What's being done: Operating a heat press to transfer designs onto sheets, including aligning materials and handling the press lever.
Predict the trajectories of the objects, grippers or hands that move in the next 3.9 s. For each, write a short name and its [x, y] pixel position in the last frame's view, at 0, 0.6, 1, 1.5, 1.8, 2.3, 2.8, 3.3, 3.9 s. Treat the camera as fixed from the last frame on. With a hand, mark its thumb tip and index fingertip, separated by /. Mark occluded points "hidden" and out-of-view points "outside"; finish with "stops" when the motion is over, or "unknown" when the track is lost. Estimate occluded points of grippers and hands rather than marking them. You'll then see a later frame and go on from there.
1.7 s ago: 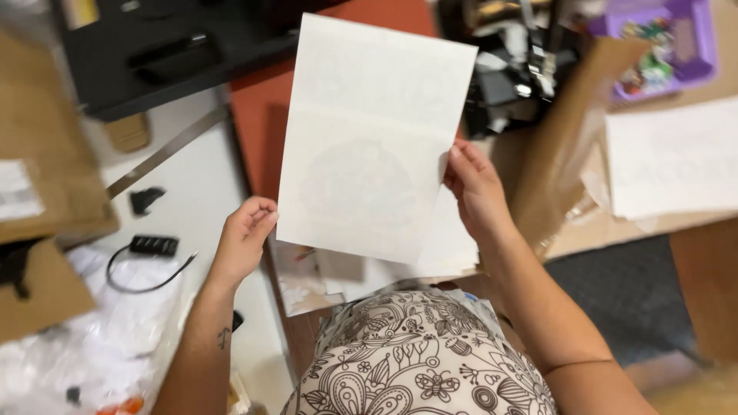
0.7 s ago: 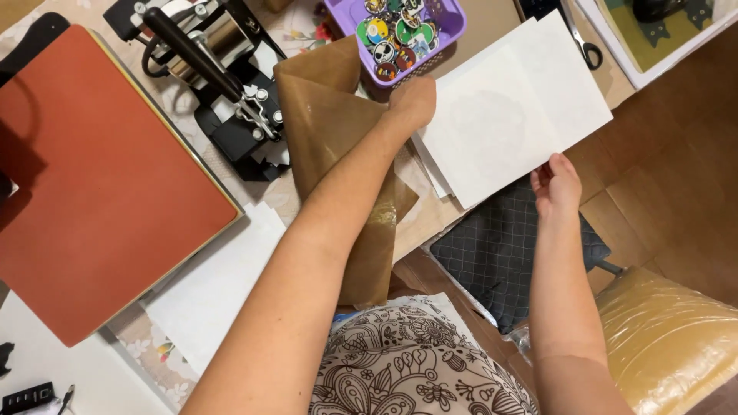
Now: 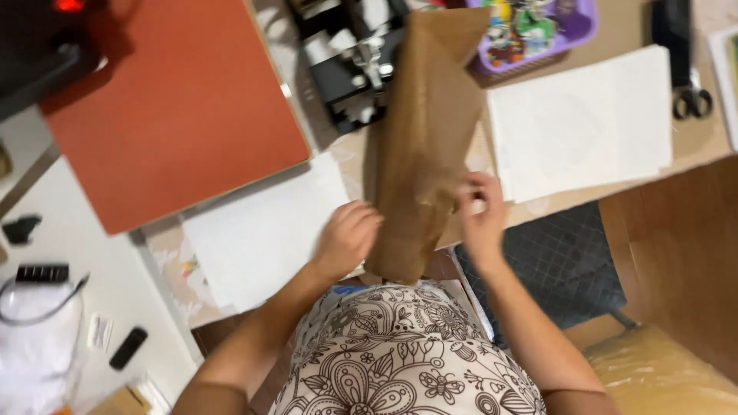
white paper sheet with faint yellow marks: [263, 236] [235, 273] [238, 271] [180, 276] [190, 153] [180, 116] [170, 111] [172, 121] [172, 121]
left hand: [374, 228]/[379, 220] [207, 274]/[199, 275] [200, 278]/[195, 275] [124, 285]/[113, 268] [168, 216]/[165, 214] [193, 185]/[189, 194] [191, 172]/[192, 186] [259, 206]/[242, 195] [381, 250]/[369, 215]
right hand: [461, 190]/[465, 178] [269, 251]/[298, 210] [280, 241]/[309, 204] [308, 234]/[316, 202] [343, 209]/[347, 180] [373, 215]/[384, 188] [463, 197]/[486, 188] [460, 187]/[470, 188] [461, 175]/[436, 184]

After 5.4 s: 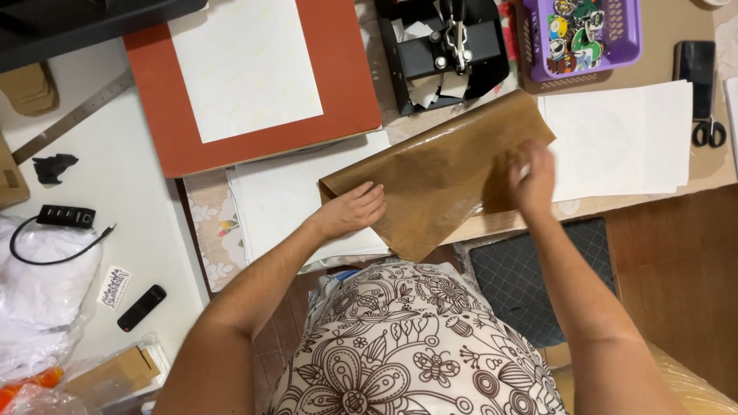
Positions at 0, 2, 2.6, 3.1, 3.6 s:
brown glossy Teflon sheet: [438, 173] [280, 62] [250, 157] [216, 123] [233, 78]
left hand: [373, 209]/[382, 203] [231, 196]/[225, 201] [175, 237]/[179, 235] [140, 196]/[144, 193] [134, 139]/[131, 137]
right hand: [511, 162]/[519, 155] outside [345, 22]/[350, 20] outside outside

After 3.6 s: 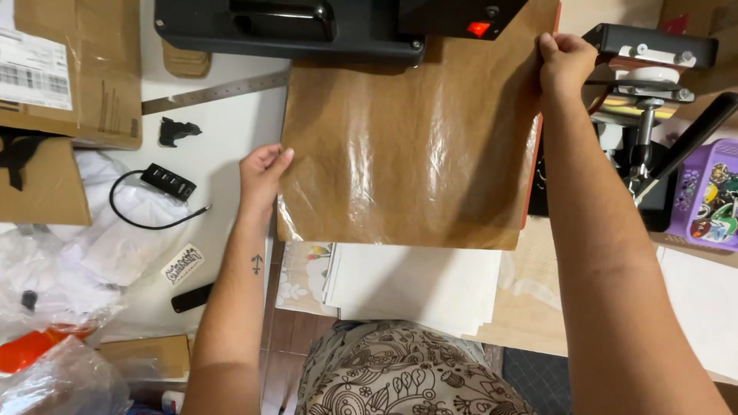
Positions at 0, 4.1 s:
black heat press upper platen with lever: [288, 25] [296, 43]
left hand: [290, 152]/[285, 146] [308, 22]/outside
right hand: [543, 37]/[541, 43] [400, 241]/[399, 227]

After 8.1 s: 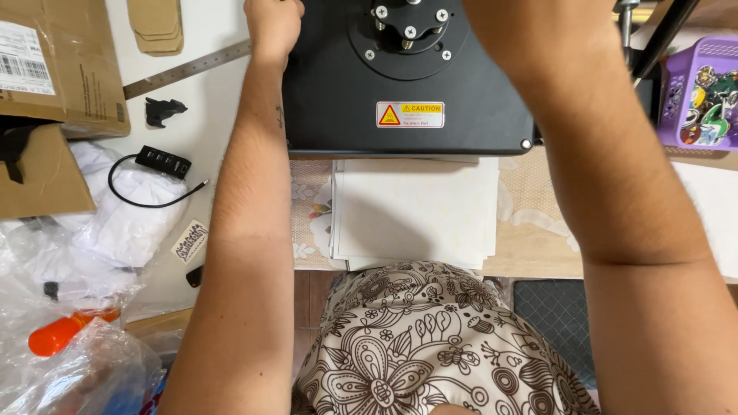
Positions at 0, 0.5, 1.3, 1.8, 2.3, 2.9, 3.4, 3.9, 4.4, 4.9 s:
black heat press upper platen with lever: [408, 52] [407, 55] [412, 47] [412, 41] [409, 26] [411, 19] [415, 22] stops
left hand: [283, 18]/[264, 6] [287, 15]/[279, 1] [289, 18]/outside [291, 13]/[282, 2] stops
right hand: outside/[508, 10] [453, 7]/[429, 6] [407, 110]/[414, 100] [350, 146]/[427, 138] [365, 105]/[417, 133] [366, 107]/[417, 136] [369, 109]/[417, 129] [398, 95]/[423, 49] [396, 98]/[423, 47] [403, 88]/[422, 52]

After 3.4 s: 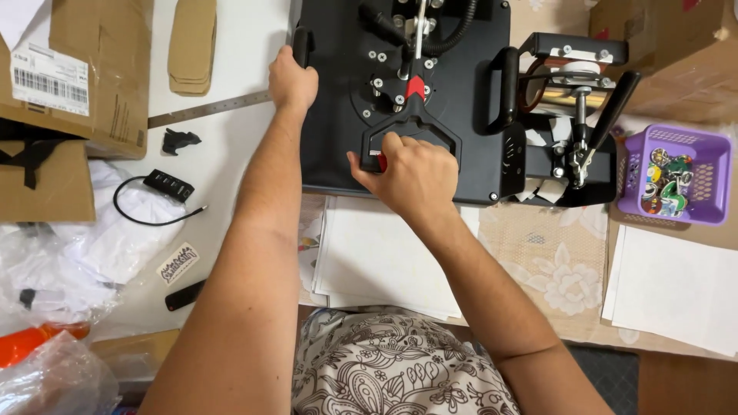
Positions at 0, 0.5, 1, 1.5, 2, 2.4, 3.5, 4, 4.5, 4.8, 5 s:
right hand: [355, 150]/[393, 169] [380, 141]/[400, 107] [379, 145]/[402, 106] [384, 135]/[400, 109] [384, 135]/[394, 109] [385, 136]/[392, 112] [383, 137]/[389, 115] [383, 137]/[390, 115] [385, 142]/[387, 114] stops

